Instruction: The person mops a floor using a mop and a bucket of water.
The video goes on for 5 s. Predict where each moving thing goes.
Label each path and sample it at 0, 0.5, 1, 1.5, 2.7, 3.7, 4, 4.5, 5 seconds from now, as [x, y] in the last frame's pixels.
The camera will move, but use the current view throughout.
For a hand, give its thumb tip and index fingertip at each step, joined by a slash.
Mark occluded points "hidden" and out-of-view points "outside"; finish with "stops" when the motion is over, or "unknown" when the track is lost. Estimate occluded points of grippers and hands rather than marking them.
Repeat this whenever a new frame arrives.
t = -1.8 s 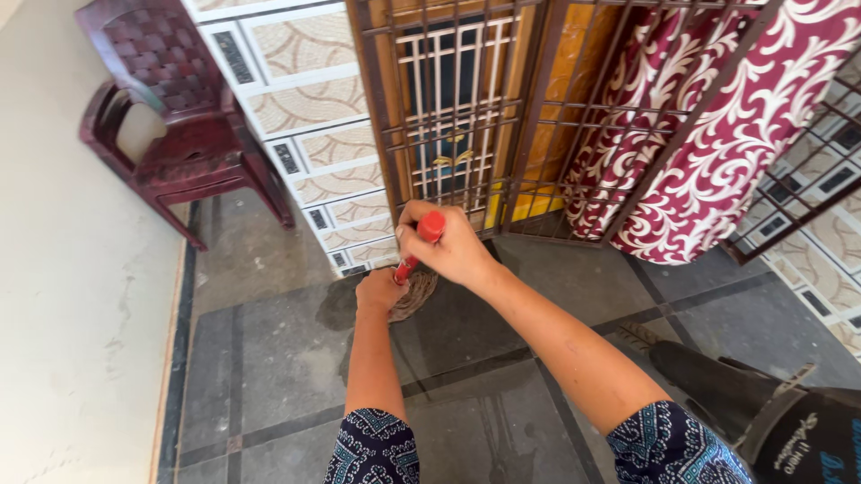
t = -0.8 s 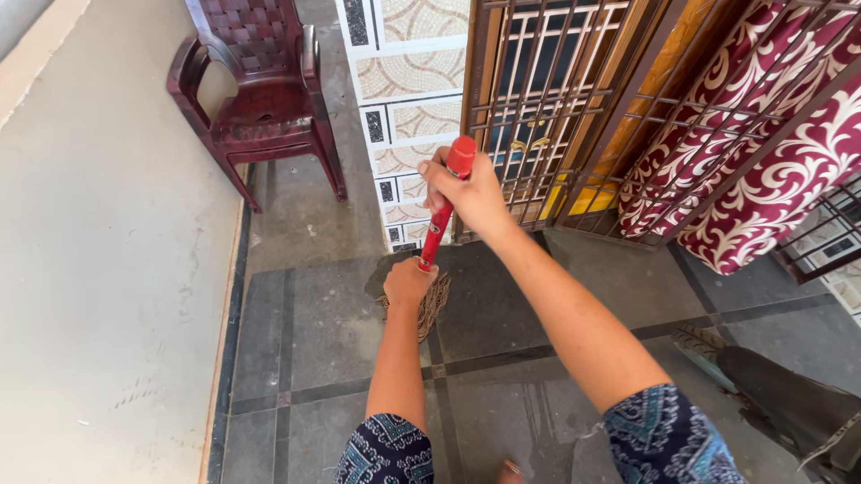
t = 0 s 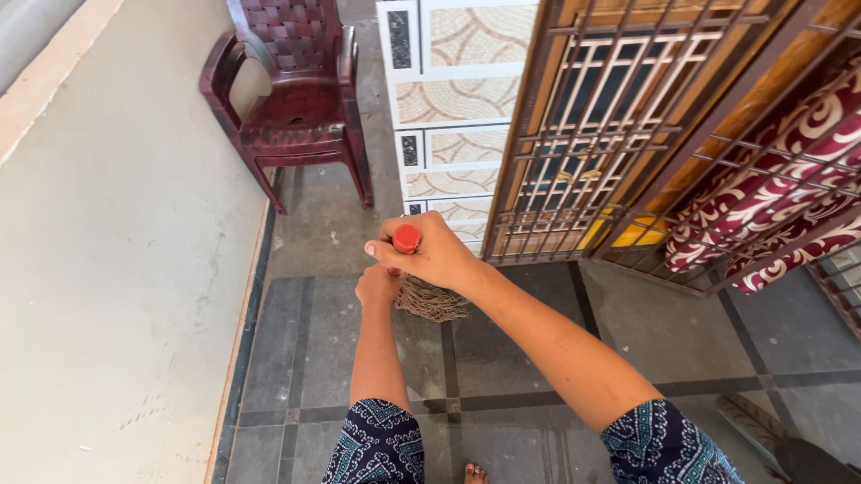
red-handled string mop: [396, 272] [333, 271] [226, 297] [187, 285] [289, 255] [474, 269] [532, 282] [494, 256] [394, 273]
left hand: [402, 274]/[394, 275] [345, 268]/[331, 268] [260, 284]/[257, 285] [236, 285]/[230, 288] [333, 247]/[320, 260] [519, 260]/[516, 249] [553, 288]/[551, 270] [496, 270]/[483, 270] [404, 284]/[394, 276]
right hand: [372, 249]/[388, 258] [270, 255]/[292, 259] [146, 313]/[172, 305] [97, 223]/[125, 226] [219, 215]/[239, 219] [451, 235]/[464, 244] [484, 222]/[515, 243] [512, 165]/[518, 176] [417, 200]/[418, 203]

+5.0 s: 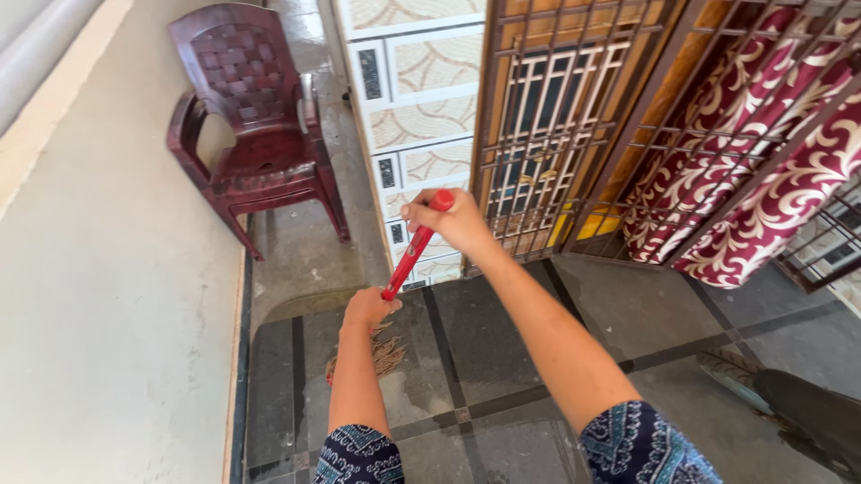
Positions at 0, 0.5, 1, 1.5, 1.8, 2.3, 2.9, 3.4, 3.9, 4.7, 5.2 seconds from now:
red-handled string mop: [390, 292] [326, 338] [314, 375] [375, 388] [445, 400] [393, 470] outside [319, 482] outside outside outside
left hand: [399, 306]/[388, 301] [349, 330]/[339, 330] [341, 358]/[332, 356] [393, 376]/[381, 370] [460, 382]/[449, 377] [412, 440]/[409, 430] [274, 479]/[262, 467] [356, 431]/[350, 424] [359, 470]/[357, 427] [205, 474]/[196, 475] outside
right hand: [407, 213]/[408, 216] [289, 269]/[294, 273] [258, 353]/[262, 362] [334, 380]/[339, 386] [379, 404]/[396, 411] [282, 463]/[307, 461] outside outside outside outside outside

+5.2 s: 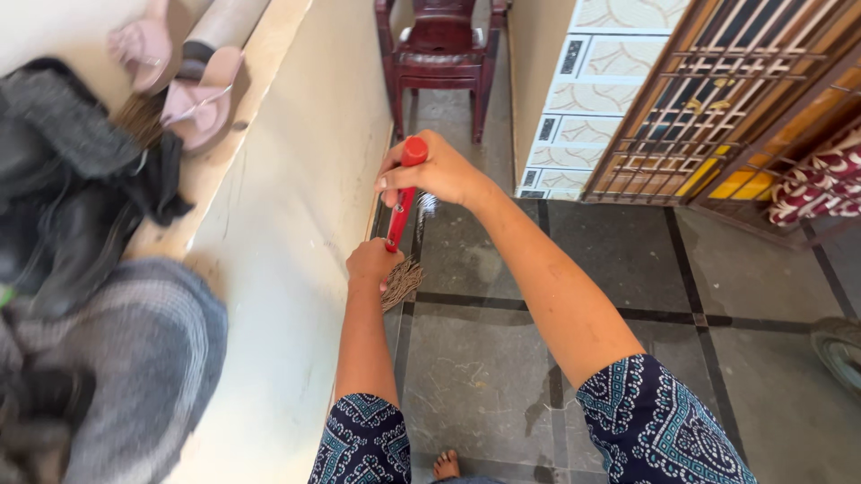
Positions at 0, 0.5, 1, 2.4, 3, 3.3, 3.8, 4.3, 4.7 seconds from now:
red-handled string mop: [391, 246] [401, 323] [423, 371] [438, 329] [510, 336] [562, 335] [705, 336] [821, 367] outside
left hand: [397, 252]/[393, 259] [403, 320]/[391, 316] [421, 373]/[409, 363] [450, 306]/[437, 304] [506, 315]/[484, 307] [546, 310]/[517, 305] [680, 320]/[642, 314] [806, 342]/[793, 326] outside
right hand: [385, 182]/[382, 186] [421, 270]/[409, 273] [465, 288]/[452, 291] [404, 356]/[404, 347] [554, 362]/[548, 361] [648, 352]/[636, 355] [844, 318]/[823, 327] outside outside

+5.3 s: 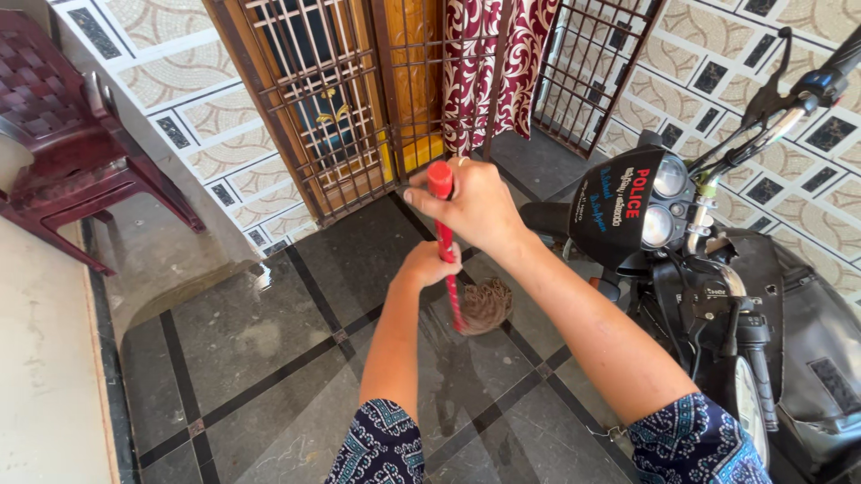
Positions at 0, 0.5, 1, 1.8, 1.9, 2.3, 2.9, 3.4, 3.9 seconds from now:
red-handled string mop: [447, 253] [392, 269] [300, 319] [152, 452] [135, 470] outside outside outside [162, 463]
left hand: [458, 269]/[455, 265] [399, 279]/[396, 274] [313, 323]/[308, 314] [191, 434]/[185, 429] [178, 447]/[172, 442] outside outside outside [229, 403]/[170, 402]
right hand: [411, 198]/[420, 183] [378, 231]/[381, 221] [276, 287]/[278, 275] [73, 459]/[71, 449] [36, 478]/[32, 466] outside outside outside [26, 432]/[60, 427]

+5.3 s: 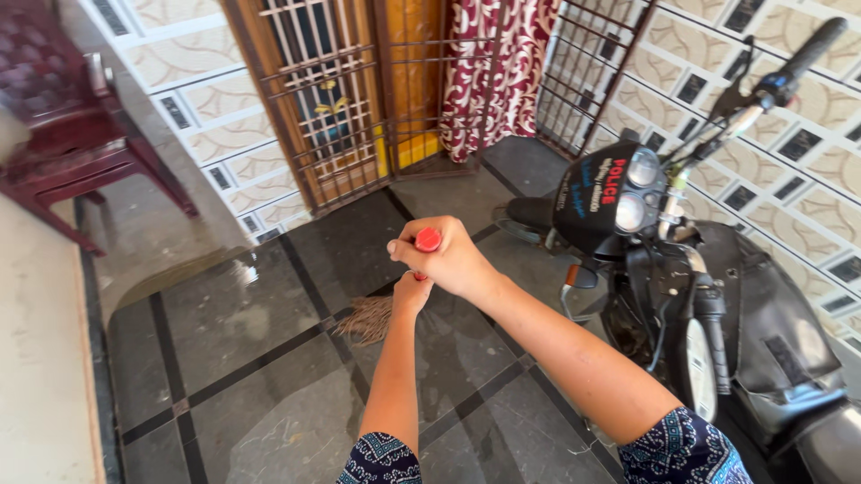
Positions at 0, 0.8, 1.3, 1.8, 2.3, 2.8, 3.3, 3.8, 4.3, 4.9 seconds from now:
red-handled string mop: [418, 276] [480, 312] [430, 324] [311, 374] outside outside outside outside [271, 449] [387, 402]
left hand: [437, 269]/[425, 275] [503, 309]/[495, 300] [447, 321]/[441, 318] [336, 360]/[330, 355] [196, 449]/[187, 451] outside [181, 473]/[148, 481] [234, 430]/[225, 450] [300, 402]/[271, 408] [412, 358]/[385, 332]
right hand: [393, 249]/[398, 256] [392, 244]/[426, 242] [346, 280]/[390, 283] [216, 408]/[235, 387] outside outside outside outside [202, 481]/[189, 449] [350, 428]/[385, 324]

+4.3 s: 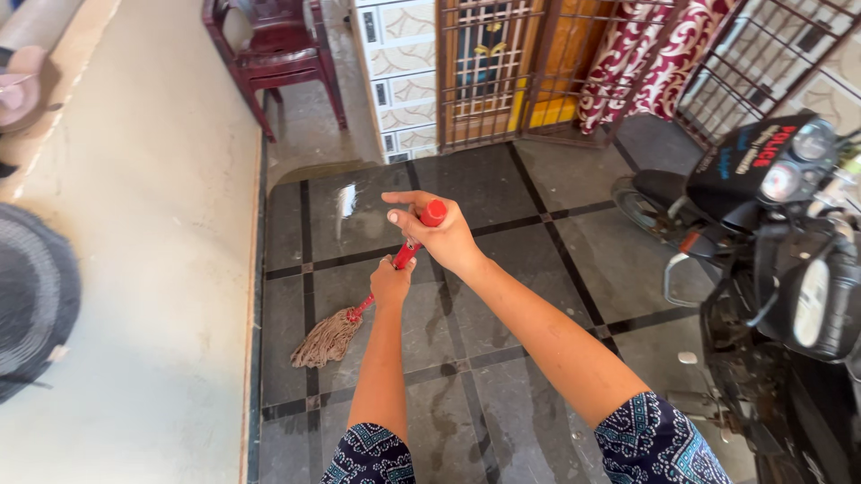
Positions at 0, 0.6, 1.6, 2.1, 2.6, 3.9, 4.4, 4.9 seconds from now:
red-handled string mop: [401, 262] [497, 252] [592, 281] [499, 286] [420, 311] [327, 333] [333, 334] [345, 332]
left hand: [414, 259]/[390, 259] [514, 247]/[497, 224] [596, 294]/[582, 294] [501, 291]/[489, 288] [428, 310]/[415, 305] [360, 319]/[349, 325] [364, 320]/[354, 321] [373, 319]/[362, 321]
right hand: [392, 217]/[386, 200] [492, 217]/[535, 159] [599, 207]/[616, 205] [513, 246]/[521, 242] [432, 279]/[428, 276] [260, 307]/[246, 306] [270, 307]/[259, 305] [297, 307]/[289, 311]

